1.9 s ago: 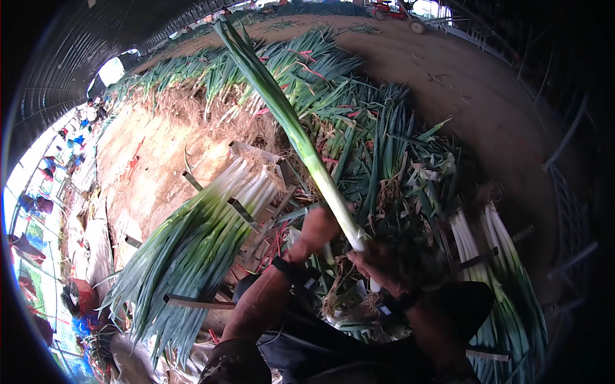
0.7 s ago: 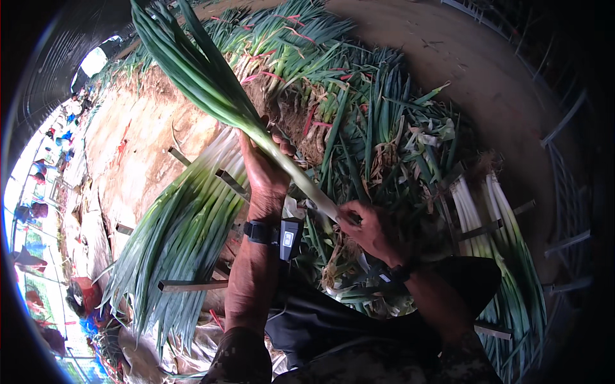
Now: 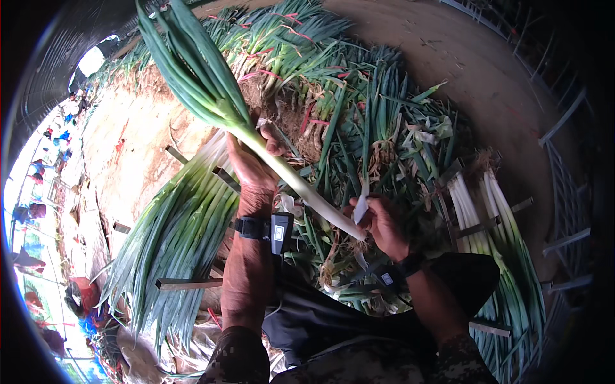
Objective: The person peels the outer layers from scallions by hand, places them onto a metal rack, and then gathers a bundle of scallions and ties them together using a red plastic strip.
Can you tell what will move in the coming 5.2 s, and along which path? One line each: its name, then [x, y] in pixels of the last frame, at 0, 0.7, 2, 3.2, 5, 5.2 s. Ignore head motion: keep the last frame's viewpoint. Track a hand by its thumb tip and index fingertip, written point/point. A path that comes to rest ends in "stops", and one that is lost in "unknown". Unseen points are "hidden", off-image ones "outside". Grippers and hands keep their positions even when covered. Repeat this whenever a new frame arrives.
scallion with long curved white stalk: [246, 132] [229, 138] [230, 136] [239, 137] [518, 253] [515, 244]
left hand: [226, 127]/[257, 109] [219, 130]/[241, 114] [208, 131]/[238, 116] [226, 131]/[257, 120] [371, 181]/[370, 174] [372, 182]/[370, 175]
right hand: [367, 201]/[361, 201] [356, 232]/[352, 225] [355, 236]/[356, 223] [387, 224]/[382, 211] [505, 273]/[514, 254] [497, 254]/[504, 241]

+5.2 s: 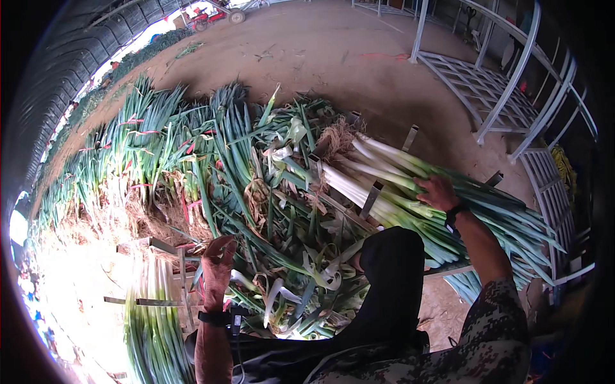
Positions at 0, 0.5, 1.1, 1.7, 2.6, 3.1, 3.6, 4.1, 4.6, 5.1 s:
scallion with long curved white stalk: [432, 175] [419, 165] [404, 160] stops
left hand: [234, 245]/[231, 238] [240, 246]/[239, 240] [248, 261]/[244, 250] [261, 267]/[256, 253] [261, 273]/[256, 262] [261, 276]/[255, 263] [252, 273]/[246, 261] [245, 280]/[237, 267] [243, 279]/[237, 268] [230, 271]/[225, 259]
right hand: [419, 200]/[417, 183] [382, 170]/[380, 162] [345, 156]/[343, 148] [354, 130]/[363, 123] [350, 167]/[349, 168] [345, 156]/[340, 154] [328, 188]/[320, 184] [322, 171]/[327, 174] [331, 156]/[334, 156] [335, 160]/[338, 159]

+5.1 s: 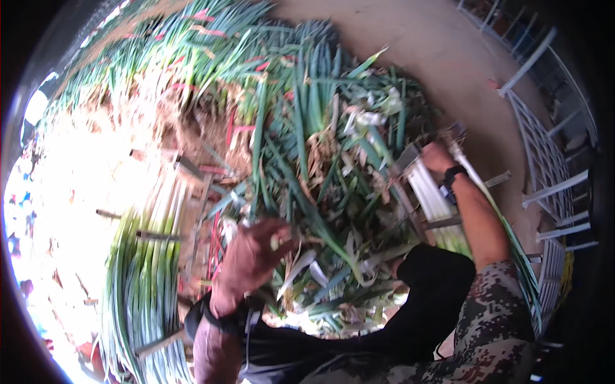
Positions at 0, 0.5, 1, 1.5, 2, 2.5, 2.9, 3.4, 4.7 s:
large scallion with fanned leaves: hidden [323, 140] [323, 140] [323, 140] [325, 136] [311, 116] [315, 145] [284, 140] [219, 170]
unpeeled scallion with dry outer skin: hidden [332, 141] [332, 141] [332, 141] [334, 138] [331, 119] [341, 145] [321, 143] [303, 195]
left hand: [290, 246]/[287, 228] [292, 214]/[289, 204] [333, 234]/[325, 215] [315, 288]/[306, 289] [323, 215]/[318, 214] [310, 192]/[313, 190] [290, 200]/[292, 198] [267, 197]/[259, 185] [229, 171]/[236, 160]
right hand: [421, 156]/[423, 156] [374, 235]/[367, 221] [393, 218]/[385, 200] [380, 227]/[375, 204] [388, 225]/[380, 208] [389, 212]/[382, 196] [384, 195]/[372, 184] [347, 193]/[337, 186] [293, 245]/[301, 220]

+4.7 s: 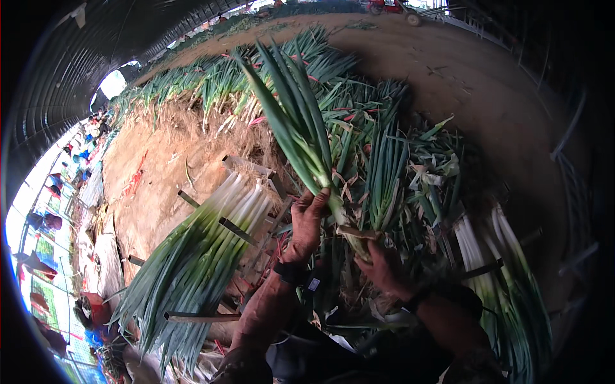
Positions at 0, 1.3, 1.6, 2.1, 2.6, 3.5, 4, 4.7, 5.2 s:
large scallion with fanned leaves: [325, 184] [296, 191] [318, 198] [279, 192] [331, 213] [331, 219] [275, 203] [315, 221] [312, 218]
left hand: [326, 190]/[330, 185] [303, 185]/[308, 188] [325, 196]/[328, 193] [283, 189]/[286, 187] [347, 218]/[350, 210] [334, 225]/[340, 209] [254, 190]/[283, 178] [318, 207]/[331, 205] [315, 207]/[323, 211]
right hand: [355, 261]/[365, 244] [362, 254]/[365, 239] [373, 228]/[363, 231] [397, 302]/[405, 296] [353, 229]/[351, 229] [357, 230]/[355, 238] [373, 269]/[374, 276] [333, 237]/[334, 238] [344, 236]/[346, 241]

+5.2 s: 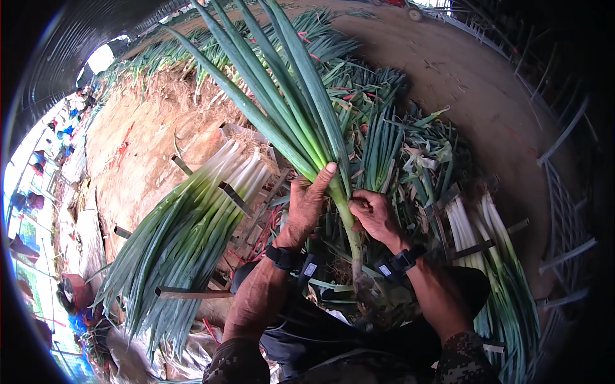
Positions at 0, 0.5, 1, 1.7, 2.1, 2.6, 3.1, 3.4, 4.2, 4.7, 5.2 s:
large scallion with fanned leaves: [331, 178] [330, 179] [262, 164] [263, 163] [265, 162] [270, 173] [237, 175] [237, 176] [247, 145] [225, 158] [228, 161]
left hand: [333, 167]/[336, 174] [341, 168]/[338, 160] [237, 144]/[269, 139] [245, 153]/[284, 162] [245, 154]/[285, 160] [248, 157]/[286, 166] [215, 155]/[245, 153] [217, 155]/[245, 153] [257, 144]/[267, 144] [223, 148]/[234, 149] [227, 153]/[241, 149]
right hand: [353, 202]/[354, 207] [355, 205]/[350, 207] [379, 230]/[369, 233] [352, 230]/[351, 219] [320, 223]/[321, 214] [339, 213]/[336, 212] [366, 246]/[365, 248] [359, 253]/[360, 238] [327, 255]/[349, 257] [383, 285]/[394, 285] [330, 257]/[328, 227]

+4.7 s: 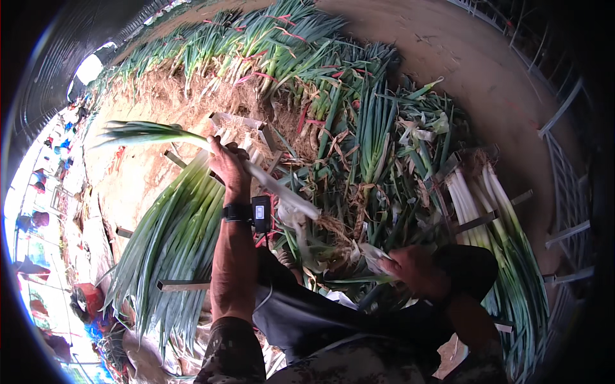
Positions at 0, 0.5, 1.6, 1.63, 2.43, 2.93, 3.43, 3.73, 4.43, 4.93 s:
large scallion with fanned leaves: [213, 146] [214, 147] [214, 119] [214, 119] [211, 144] [226, 141] [252, 127] [264, 132] [226, 151] [157, 215]
left hand: [210, 136]/[222, 136] [213, 140]/[228, 135] [250, 124]/[261, 114] [251, 126]/[261, 116] [208, 147]/[238, 133] [213, 146]/[252, 134] [329, 167]/[335, 154] [338, 187]/[334, 150] [222, 141]/[232, 136] [146, 215]/[155, 211]
right hand: [382, 262]/[394, 262] [323, 236]/[321, 205] [395, 261]/[392, 244] [393, 249]/[392, 231] [339, 210]/[338, 195] [329, 197]/[329, 181] [335, 203]/[342, 196] [347, 199]/[356, 195] [394, 210]/[398, 197] [378, 230]/[378, 221]

